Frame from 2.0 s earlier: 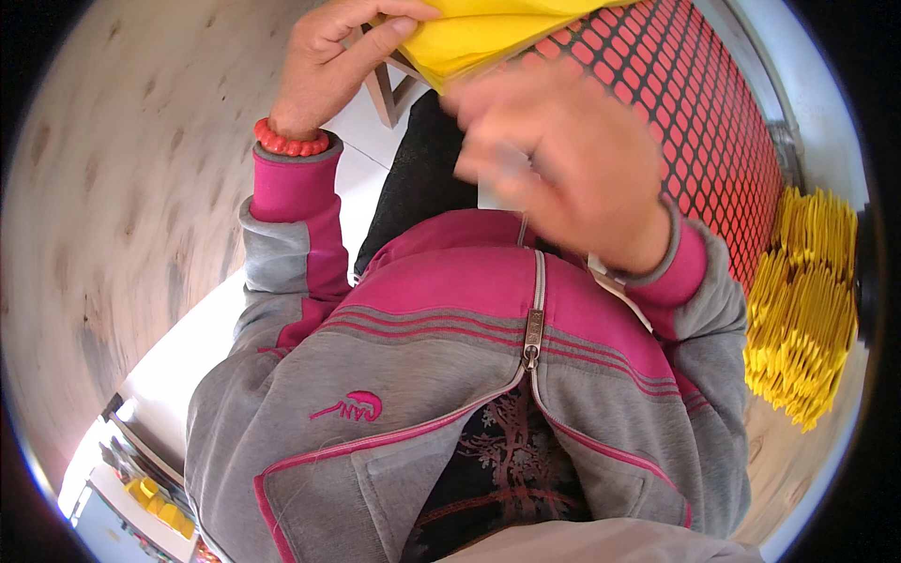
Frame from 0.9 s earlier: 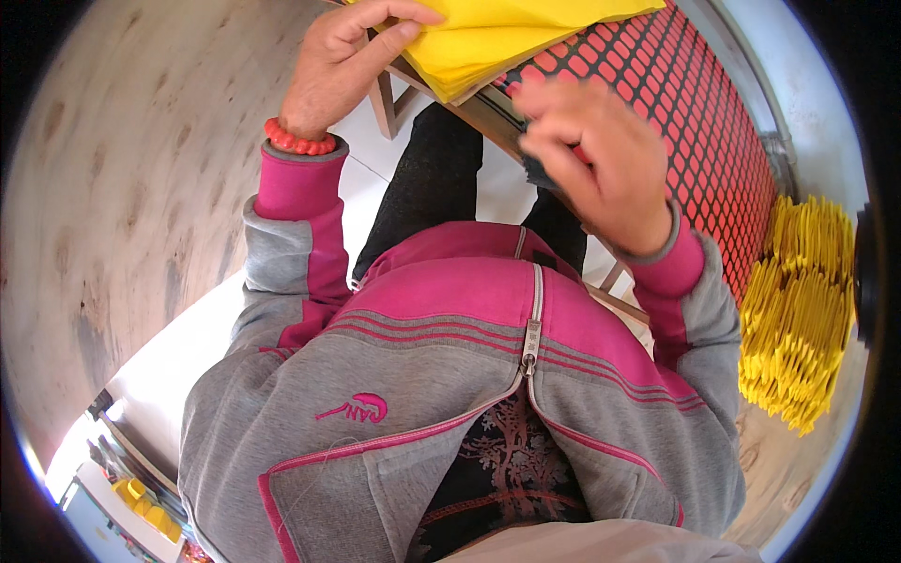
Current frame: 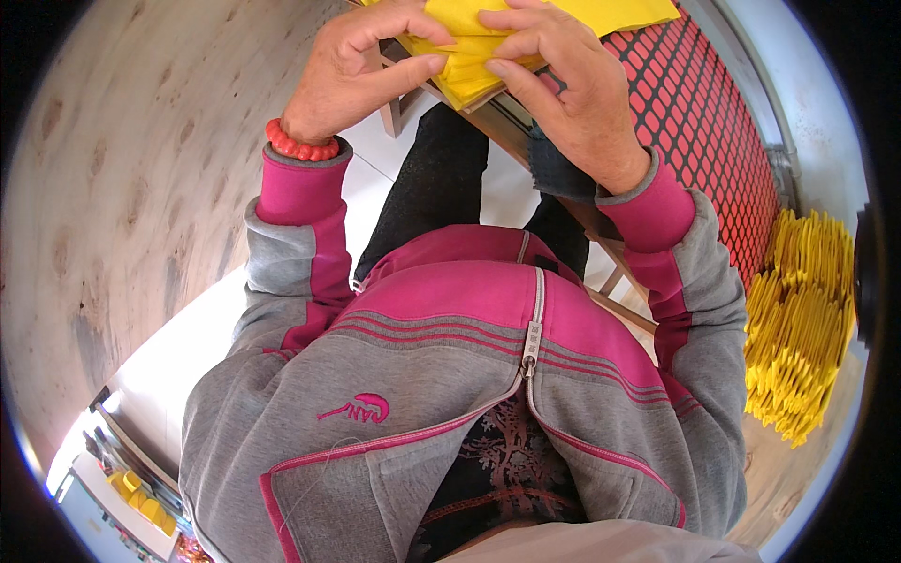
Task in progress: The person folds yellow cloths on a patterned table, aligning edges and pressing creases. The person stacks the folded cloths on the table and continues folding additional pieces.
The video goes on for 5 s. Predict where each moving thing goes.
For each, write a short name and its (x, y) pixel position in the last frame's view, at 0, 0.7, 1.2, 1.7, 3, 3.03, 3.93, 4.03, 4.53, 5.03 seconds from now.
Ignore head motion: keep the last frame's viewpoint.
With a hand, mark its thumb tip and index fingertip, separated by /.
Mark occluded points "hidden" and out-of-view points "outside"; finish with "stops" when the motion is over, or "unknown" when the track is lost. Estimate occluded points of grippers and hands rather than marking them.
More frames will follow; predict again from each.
bunch of yellow cloth sheets: (481, 25) (479, 24) (490, 23) (477, 25) (480, 26) (479, 25) (486, 37) (490, 31) (516, 16) (502, 12)
left hand: (435, 61)/(440, 45) (417, 27)/(411, 19) (429, 31)/(423, 24) (421, 35)/(432, 30) (418, 40)/(436, 38) (421, 42)/(438, 38) (422, 10)/(415, 8) (418, 5)/(412, 0) (409, 20)/(432, 24) (406, 34)/(440, 22)
right hand: (499, 67)/(511, 53) (501, 75)/(516, 62) (508, 69)/(524, 46) (497, 74)/(516, 60) (500, 74)/(525, 61) (499, 73)/(525, 61) (543, 195)/(551, 181) (548, 189)/(553, 177) (529, 217)/(537, 205) (495, 84)/(496, 63)

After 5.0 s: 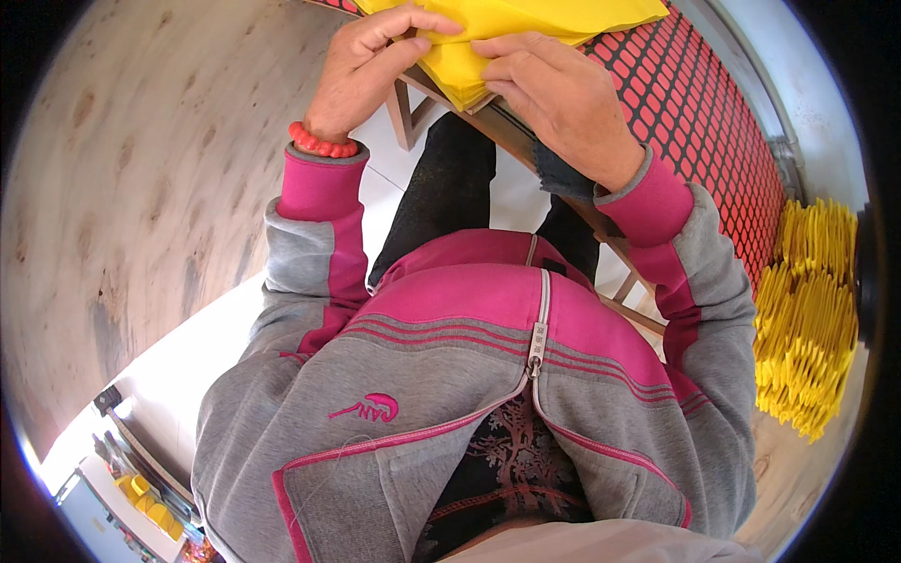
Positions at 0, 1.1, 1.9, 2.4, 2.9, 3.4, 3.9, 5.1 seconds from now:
bunch of yellow cloth sheets: (496, 20) (483, 28) (480, 32) (499, 27) (509, 26) (490, 21) (476, 27) (480, 32)
left hand: (412, 45)/(441, 32) (413, 35)/(430, 35) (440, 57)/(440, 48) (412, 23)/(404, 10) (427, 43)/(443, 38) (418, 43)/(444, 32) (431, 50)/(433, 35) (438, 39)/(431, 32)
right hand: (493, 85)/(492, 66) (499, 75)/(507, 61) (495, 68)/(505, 51) (556, 190)/(560, 175) (546, 209)/(549, 192) (494, 80)/(492, 60) (499, 75)/(504, 55) (502, 72)/(506, 55)

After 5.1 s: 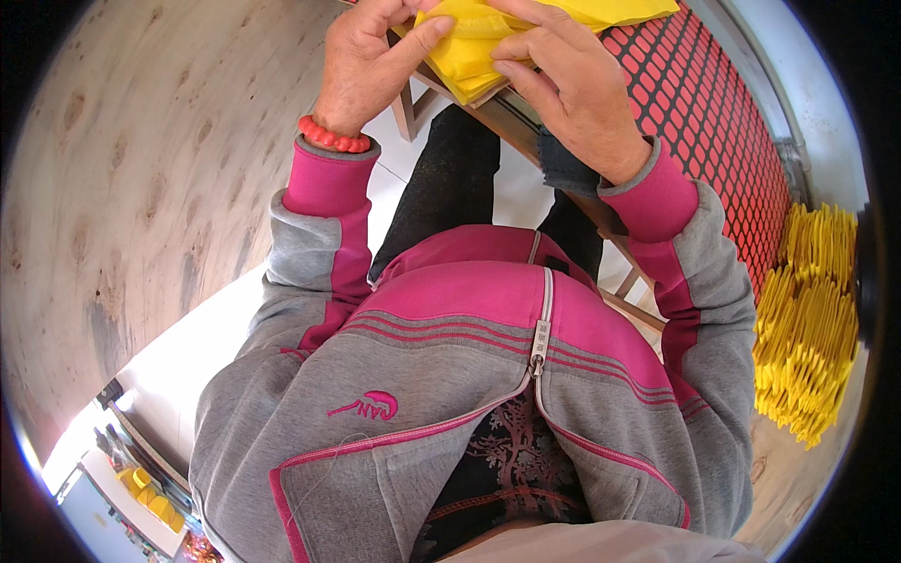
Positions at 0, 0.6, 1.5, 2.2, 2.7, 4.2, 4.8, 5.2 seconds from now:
bunch of yellow cloth sheets: (484, 23) (483, 23) (480, 22) (507, 17) (517, 11) (480, 25) stops
left hand: (440, 30)/(433, 23) (437, 49)/(439, 39) (418, 33)/(419, 26) (425, 23)/(422, 13) (430, 22)/(441, 20) (437, 33)/(433, 29) (430, 43)/(433, 35) (438, 26)/(428, 21)
right hand: (506, 65)/(511, 47) (507, 61)/(516, 47) (504, 70)/(514, 53) (495, 214)/(498, 202) (562, 170)/(571, 161) (508, 74)/(515, 53) stops

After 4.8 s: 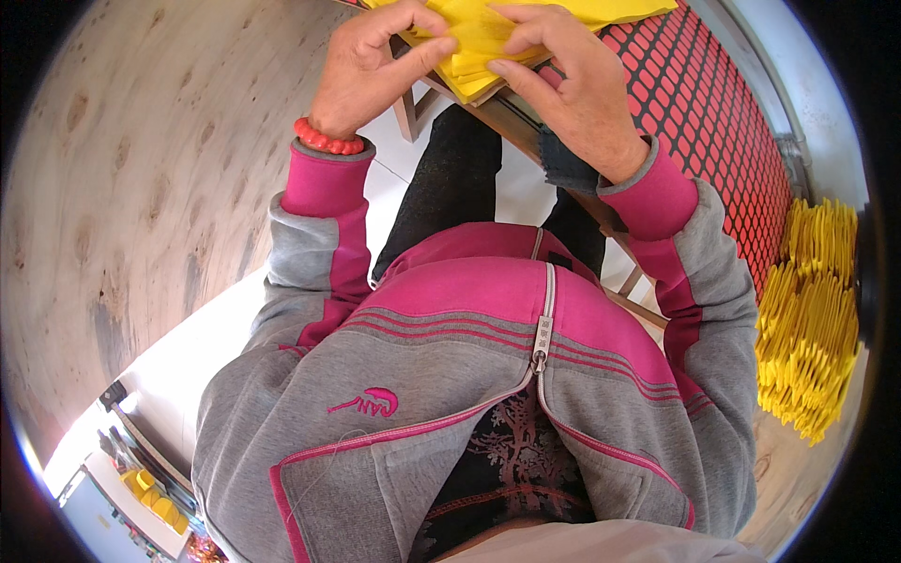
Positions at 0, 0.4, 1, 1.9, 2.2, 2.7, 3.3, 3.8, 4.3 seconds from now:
bunch of yellow cloth sheets: (481, 25) (482, 23) (480, 26) (478, 24) (478, 22) (479, 24) (500, 30) (470, 48) (503, 30)
left hand: (430, 43)/(433, 35) (438, 26)/(428, 21) (428, 55)/(425, 28) (430, 32)/(432, 23) (436, 36)/(429, 37) (436, 33)/(431, 32) (433, 36)/(435, 23) (409, 11)/(394, 9) (426, 32)/(444, 22)
right hand: (508, 69)/(514, 45) (504, 67)/(511, 51) (506, 65)/(516, 53) (505, 62)/(511, 32) (502, 56)/(507, 39) (510, 47)/(518, 34) (528, 167)/(538, 156) (568, 183)/(572, 169) (552, 212)/(557, 197)

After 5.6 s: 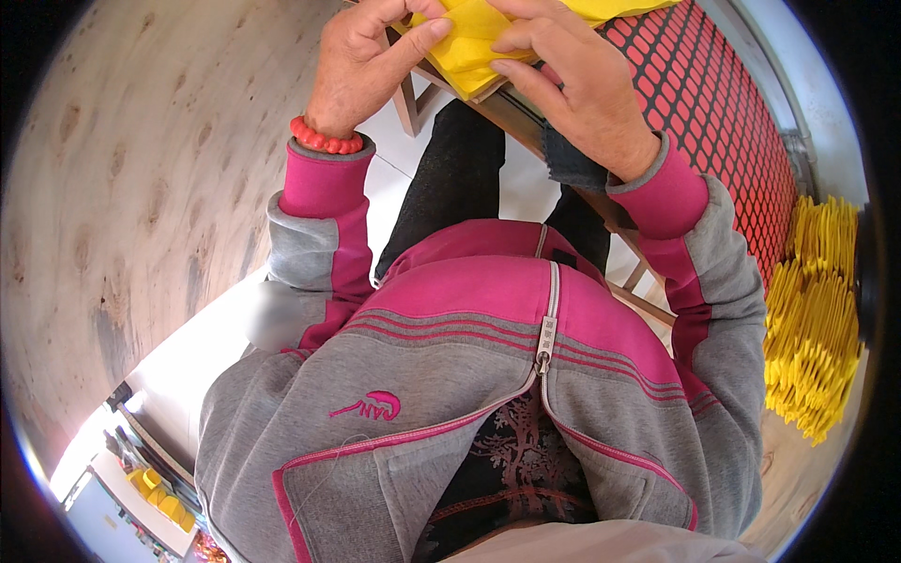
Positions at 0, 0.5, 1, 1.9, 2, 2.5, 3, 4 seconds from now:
left hand: (436, 31)/(428, 33) (434, 38)/(429, 32) (439, 33)/(430, 36) (425, 19)/(425, 19) (414, 18)/(417, 19) (428, 37)/(441, 33) (430, 28)/(429, 34) (440, 32)/(430, 28)
right hand: (507, 64)/(513, 49) (505, 63)/(514, 48) (505, 63)/(517, 41) (507, 61)/(517, 51) (504, 62)/(515, 48) (504, 61)/(515, 48) (502, 58)/(520, 34) (530, 38)/(538, 19)

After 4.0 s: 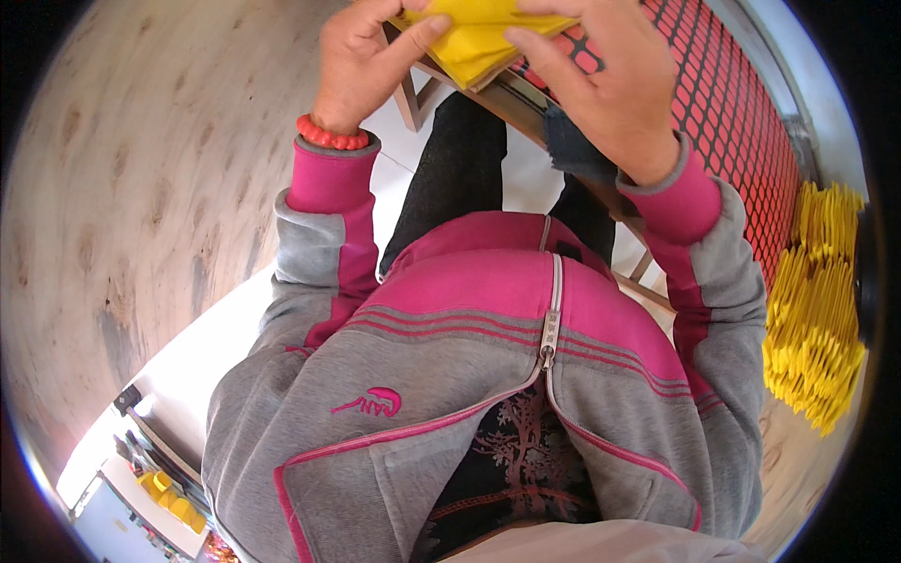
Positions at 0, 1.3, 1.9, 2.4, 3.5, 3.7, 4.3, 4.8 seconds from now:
bunch of yellow cloth sheets: (481, 14) outside (485, 2) (473, 9) (476, 13) (501, 15) (499, 21) (495, 20)
left hand: (436, 24)/(425, 20) (406, 3)/outside (409, 18)/(435, 11) (425, 24)/(421, 14) (431, 32)/(429, 17) (432, 33)/(429, 19) (444, 38)/(436, 17) (439, 30)/(436, 18)
right hand: (524, 23)/(530, 4) (552, 198)/(560, 185) (505, 54)/(503, 39) (510, 53)/(516, 36) (506, 45)/(512, 30) (491, 121)/(493, 103) (566, 186)/(567, 171) (583, 166)/(586, 148)

